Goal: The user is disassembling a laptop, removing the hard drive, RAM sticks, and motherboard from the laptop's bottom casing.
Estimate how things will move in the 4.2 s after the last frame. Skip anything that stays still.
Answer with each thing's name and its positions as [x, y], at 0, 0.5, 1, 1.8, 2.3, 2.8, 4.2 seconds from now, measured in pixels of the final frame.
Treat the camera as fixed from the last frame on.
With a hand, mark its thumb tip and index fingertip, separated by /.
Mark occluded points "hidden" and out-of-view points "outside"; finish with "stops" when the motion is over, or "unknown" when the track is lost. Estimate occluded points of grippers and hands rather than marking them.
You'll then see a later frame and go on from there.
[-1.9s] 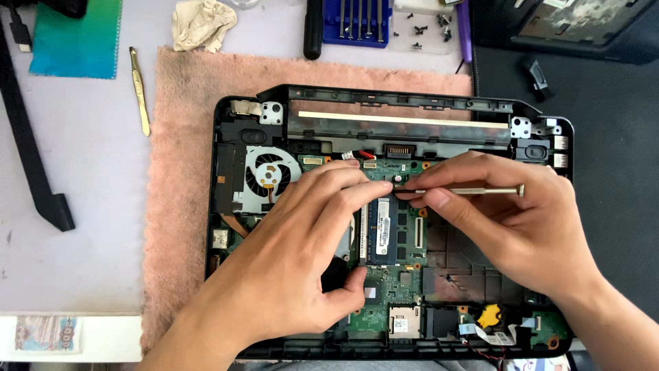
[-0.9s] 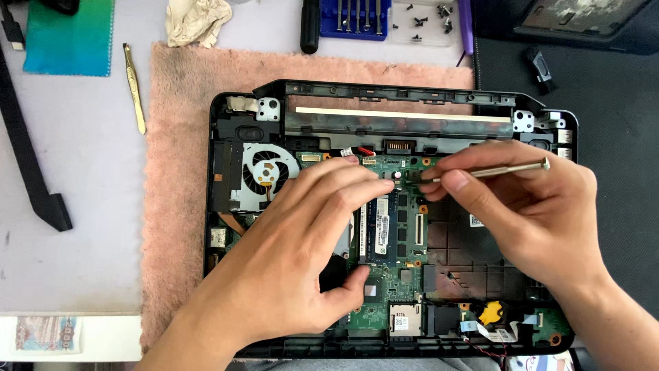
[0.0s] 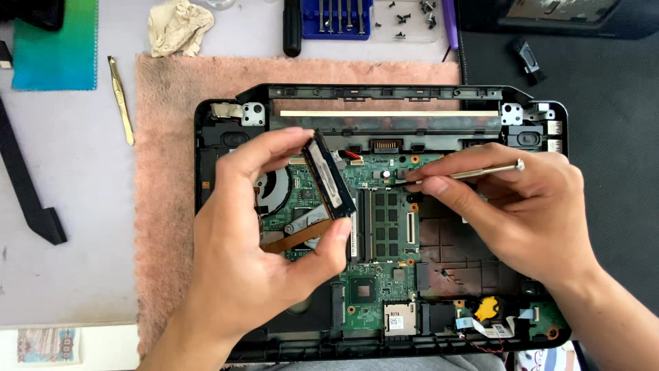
blue RAM stick with white label: [328, 174] [324, 170] [322, 168] [322, 167] [322, 169] [340, 185] [441, 245]
green RAM stick: [386, 224] [386, 224] [386, 224] [386, 224] [386, 224] [386, 224] [415, 241]
small silver screwdriver: [463, 174] [463, 179] [480, 180] [456, 239] [473, 277] hidden [619, 370]
left hand: [341, 225]/[293, 137] [339, 215]/[286, 134] [337, 211]/[288, 134] [336, 207]/[294, 134] [337, 211]/[293, 137] [349, 231]/[313, 148] [444, 300]/[454, 172]
right hand: [427, 179]/[425, 172] [425, 189]/[422, 179] [435, 198]/[429, 195] [415, 256]/[410, 248] [419, 286]/[405, 278] [420, 349]/[387, 305] [569, 352]/[576, 342]

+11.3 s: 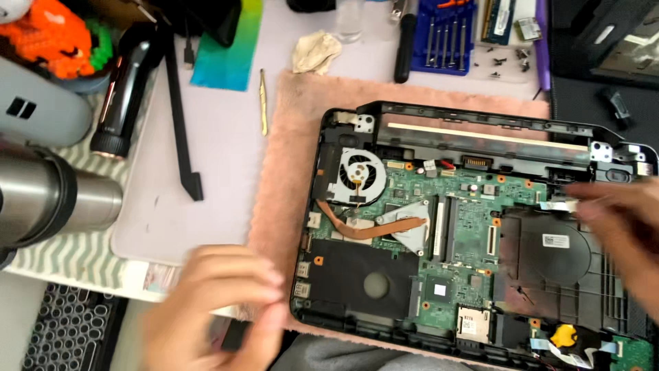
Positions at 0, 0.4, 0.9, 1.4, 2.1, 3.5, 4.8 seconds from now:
green laptop motherboard with fan: [422, 247] [422, 247] [422, 247] [422, 247] [422, 247] [428, 241] [430, 236]
left hand: [278, 295]/[276, 297] [338, 311]/[336, 307] [370, 312]/[370, 300] [313, 264]/[308, 256] [292, 252]/[292, 232] [288, 251]/[281, 211] [301, 235]/[289, 194]
right hand: [580, 206]/[567, 189] [558, 220]/[557, 209] [577, 280]/[583, 248] [572, 224]/[560, 215] [587, 202]/[555, 207] [591, 187]/[583, 202] [570, 189]/[564, 218]

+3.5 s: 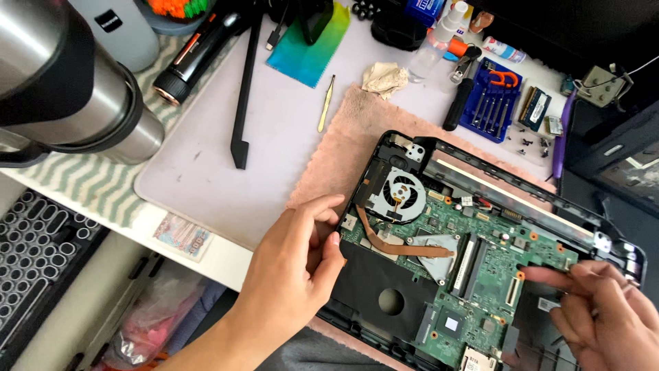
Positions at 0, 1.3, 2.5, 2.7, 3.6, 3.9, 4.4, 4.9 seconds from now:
small silver screwdriver: hidden [605, 296] [577, 319] [573, 323] hidden hidden hidden hidden
green laptop motherboard with fan: [451, 270] [457, 265] [449, 267] [449, 271] [462, 278] [461, 270] [468, 258] [462, 241]
left hand: [331, 240]/[341, 201] [338, 231]/[340, 190] [341, 233]/[347, 192] [341, 236]/[352, 193] [337, 245]/[348, 200] [345, 234]/[350, 203] [330, 220]/[348, 205] [334, 205]/[347, 174]
right hand: [584, 266]/[576, 276] [574, 261]/[564, 283] [574, 266]/[556, 282] [570, 269]/[556, 286] [590, 277]/[581, 307] [577, 271]/[567, 299] [581, 273]/[558, 298] [584, 263]/[579, 293]

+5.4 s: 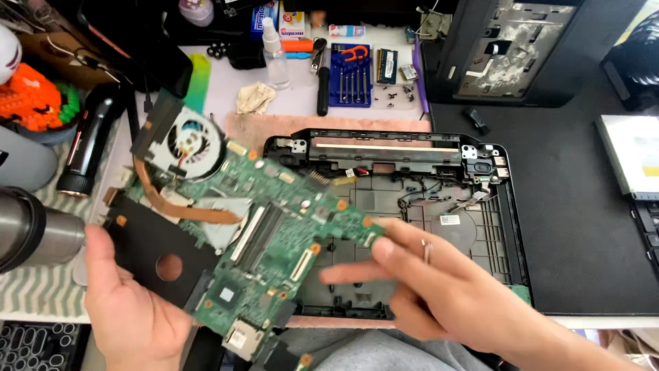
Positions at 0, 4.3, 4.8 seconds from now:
small silver screwdriver: [425, 253] hidden [470, 171]
green laptop motherboard with fan: [229, 233] [340, 219] [341, 224]
black laptop bottom casing: [396, 222] [561, 52] [528, 68]
left hand: [93, 234]/[128, 207] [242, 213]/[288, 188] [222, 251]/[269, 216]
right hand: [386, 241]/[353, 241] [573, 0]/outside [488, 141]/[446, 176]

